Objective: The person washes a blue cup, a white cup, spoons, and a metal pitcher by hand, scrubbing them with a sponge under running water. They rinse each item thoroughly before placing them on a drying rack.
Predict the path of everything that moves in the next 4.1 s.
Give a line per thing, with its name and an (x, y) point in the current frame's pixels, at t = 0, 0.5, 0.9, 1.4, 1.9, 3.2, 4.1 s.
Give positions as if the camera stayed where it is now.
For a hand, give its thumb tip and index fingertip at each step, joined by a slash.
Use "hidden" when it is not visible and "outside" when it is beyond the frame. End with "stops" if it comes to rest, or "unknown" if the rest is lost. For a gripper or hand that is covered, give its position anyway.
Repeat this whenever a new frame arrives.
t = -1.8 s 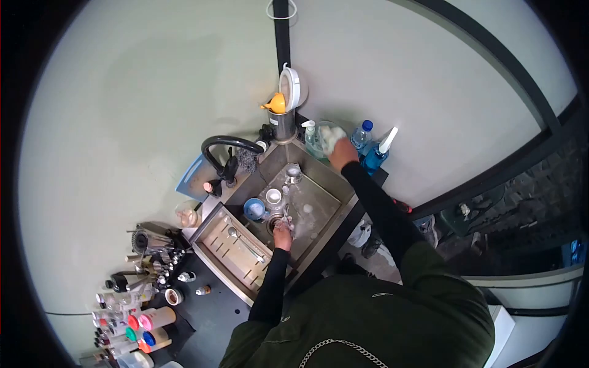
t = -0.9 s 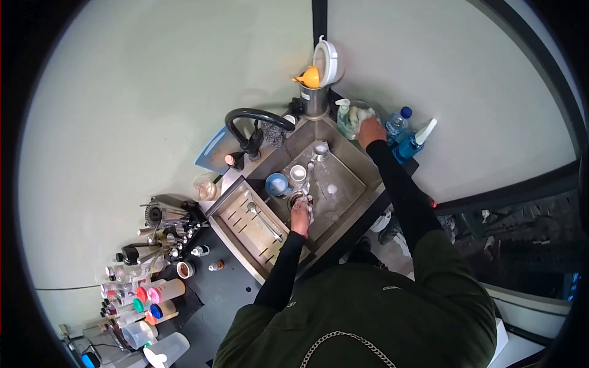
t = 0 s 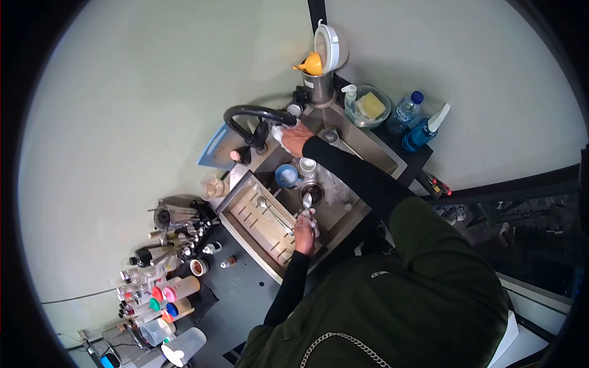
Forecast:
metal spoon: (308, 206) (313, 199) (308, 208) (311, 207) (318, 206) (317, 188) (313, 195)
left hand: (307, 213)/(314, 211) (312, 207)/(319, 204) (309, 216)/(316, 214) (311, 217)/(317, 213) (317, 215)/(323, 213) (313, 195)/(318, 191) (310, 193)/(316, 191)
right hand: (286, 140)/(276, 130) (282, 137)/(277, 128) (319, 157)/(316, 146) (320, 174)/(315, 168) (333, 174)/(329, 172) (310, 148)/(310, 161) (303, 132)/(297, 143)

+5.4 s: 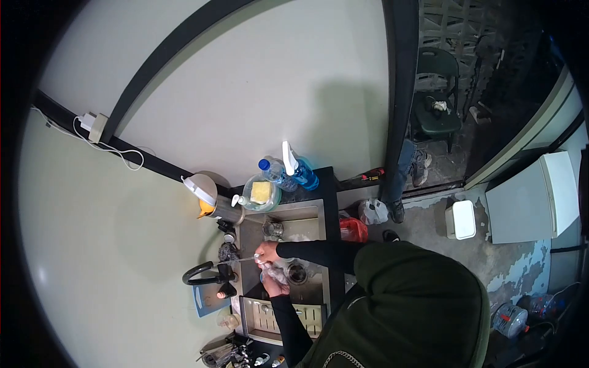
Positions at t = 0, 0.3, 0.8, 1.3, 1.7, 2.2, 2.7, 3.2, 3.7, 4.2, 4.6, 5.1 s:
metal spoon: (262, 263) (261, 260) (250, 251) (240, 243) (236, 253) (250, 253) (265, 253) (266, 255) (269, 248) (272, 245) (264, 261) (260, 262)
left hand: (263, 267)/(267, 262) (264, 265)/(267, 259) (255, 252)/(256, 248) (252, 250)/(260, 242) (244, 251)/(254, 246) (254, 245)/(269, 249) (251, 254)/(254, 248) (259, 256)/(256, 251) (251, 247)/(252, 243) (252, 248)/(264, 251) (250, 256)/(257, 249) (232, 274)/(235, 261)
right hand: (257, 261)/(255, 263) (256, 261)/(259, 259) (263, 251)/(261, 253) (256, 254)/(255, 252) (253, 259)/(248, 259) (259, 259)/(251, 259) (277, 252)/(281, 257) (279, 258)/(283, 264) (285, 254)/(286, 260) (286, 251)/(286, 257) (272, 264)/(274, 269) (233, 258)/(234, 265)

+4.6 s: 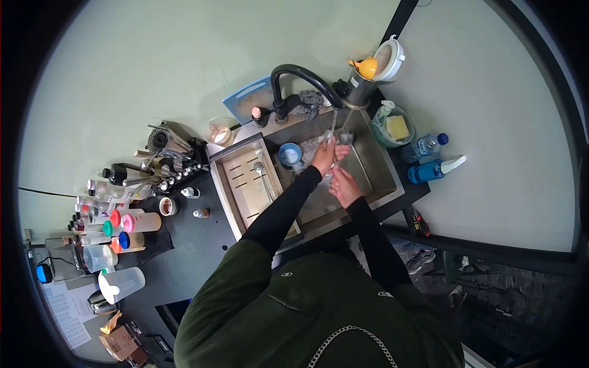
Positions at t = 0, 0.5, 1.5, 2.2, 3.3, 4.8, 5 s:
metal spoon: (332, 156) (331, 152) (329, 144) (352, 158) (323, 133) (315, 126) (313, 121)
left hand: (333, 138)/(340, 142) (309, 126)/(322, 124) (325, 137)/(336, 139) (339, 137)/(330, 144) (318, 121)/(327, 124) (328, 139)/(335, 140) (323, 136)/(329, 136)
right hand: (336, 168)/(329, 172) (329, 121)/(318, 124) (337, 160)/(331, 164) (356, 172)/(348, 177) (328, 134)/(323, 143) (332, 141)/(324, 151) (330, 143)/(326, 153)

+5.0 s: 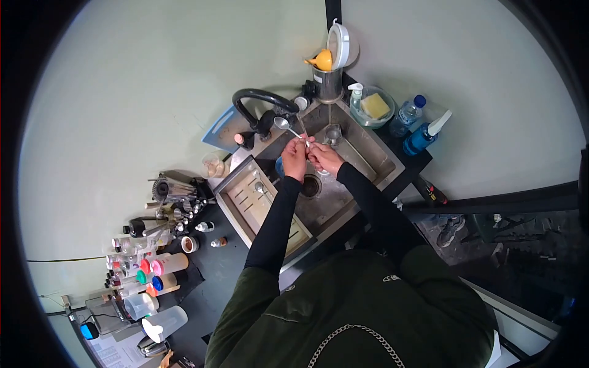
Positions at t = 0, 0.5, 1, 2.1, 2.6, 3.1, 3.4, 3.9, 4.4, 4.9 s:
metal spoon: (289, 130) (239, 197) (250, 196) (254, 186) stops
small white cup: (323, 171) (324, 167) (312, 157) (311, 142) (311, 153) (314, 151) (306, 142) (314, 148) (316, 139) (315, 145)
left hand: (301, 140)/(307, 138) (251, 211)/(249, 209) (255, 207)/(252, 206) (319, 153)/(305, 132) (301, 154)/(298, 148) (311, 145)/(314, 150) (289, 139)/(306, 136) (300, 130)/(308, 130) (319, 148)/(307, 128) (303, 143)/(306, 138)
right hand: (310, 144)/(309, 155) (331, 178)/(331, 159) (308, 167)/(314, 145) (322, 128)/(305, 138) (311, 164)/(316, 139) (308, 163)/(311, 135) (299, 156)/(306, 130) (308, 163)/(317, 134) (320, 130)/(308, 137) (308, 153)/(316, 142)

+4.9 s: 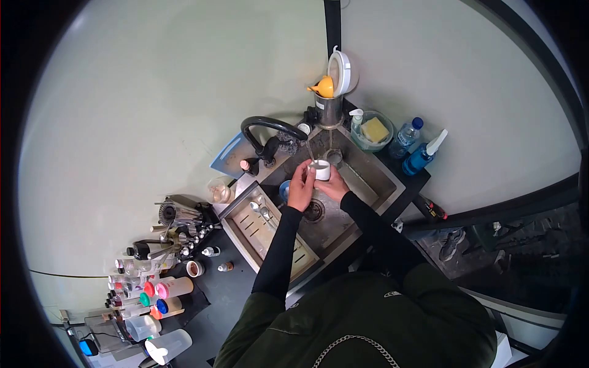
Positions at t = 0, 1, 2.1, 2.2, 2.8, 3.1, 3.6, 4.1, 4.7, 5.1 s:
small white cup: (320, 170) (315, 168) (318, 174) (315, 174) (315, 178) (314, 174) (332, 189) (315, 176) (316, 174) (310, 172)
blue cup: (285, 190) (285, 190) (285, 190) (285, 190) (285, 189) (289, 188) (323, 199) stops
left hand: (309, 169)/(312, 164) (318, 179)/(313, 169) (332, 182)/(316, 174) (331, 184)/(316, 175) (297, 184)/(289, 189) (304, 195)/(295, 194) (308, 191)/(304, 192) (308, 176)/(313, 174) (303, 168)/(320, 167) (296, 167)/(314, 164)
right hand: (313, 179)/(321, 168) (315, 181)/(322, 158) (312, 186)/(316, 164) (312, 188)/(316, 165) (310, 189)/(318, 165) (311, 188)/(318, 162) (325, 188)/(335, 183) (312, 185)/(320, 166) (312, 185)/(318, 159) (303, 166)/(307, 158)

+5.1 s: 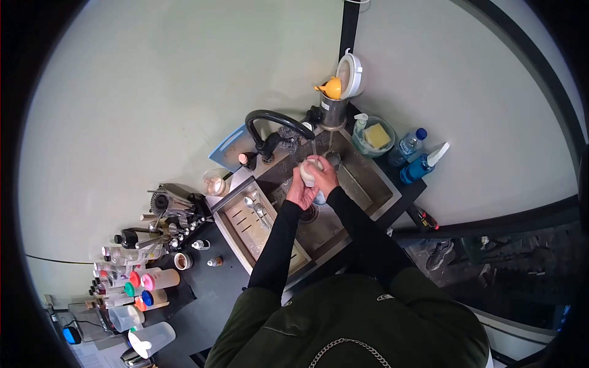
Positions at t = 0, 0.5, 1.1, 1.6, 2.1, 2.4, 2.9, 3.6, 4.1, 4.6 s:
small white cup: (310, 172) (315, 175) (329, 174) (319, 180) (320, 176) (321, 181) (317, 187) (240, 219) (236, 209) (235, 210)
small metal pitcher: (332, 159) (332, 159) (332, 159) (332, 159) (332, 159) (332, 159) (332, 159) (332, 159) (330, 159) (320, 156)
left hand: (295, 166)/(314, 165) (304, 165)/(320, 168) (329, 177)/(323, 160) (320, 182)/(313, 172) (338, 188)/(325, 178) (333, 194)/(324, 190) (326, 191)/(310, 183) (249, 230)/(230, 216) (243, 215)/(225, 204) (279, 213)/(264, 204)
right hand: (304, 166)/(308, 158) (318, 158)/(314, 160) (338, 164)/(312, 171) (314, 192)/(321, 172) (317, 184)/(326, 165) (320, 197)/(324, 173) (332, 178)/(317, 188) (328, 195)/(333, 199) (321, 164)/(331, 172) (321, 166)/(320, 166)

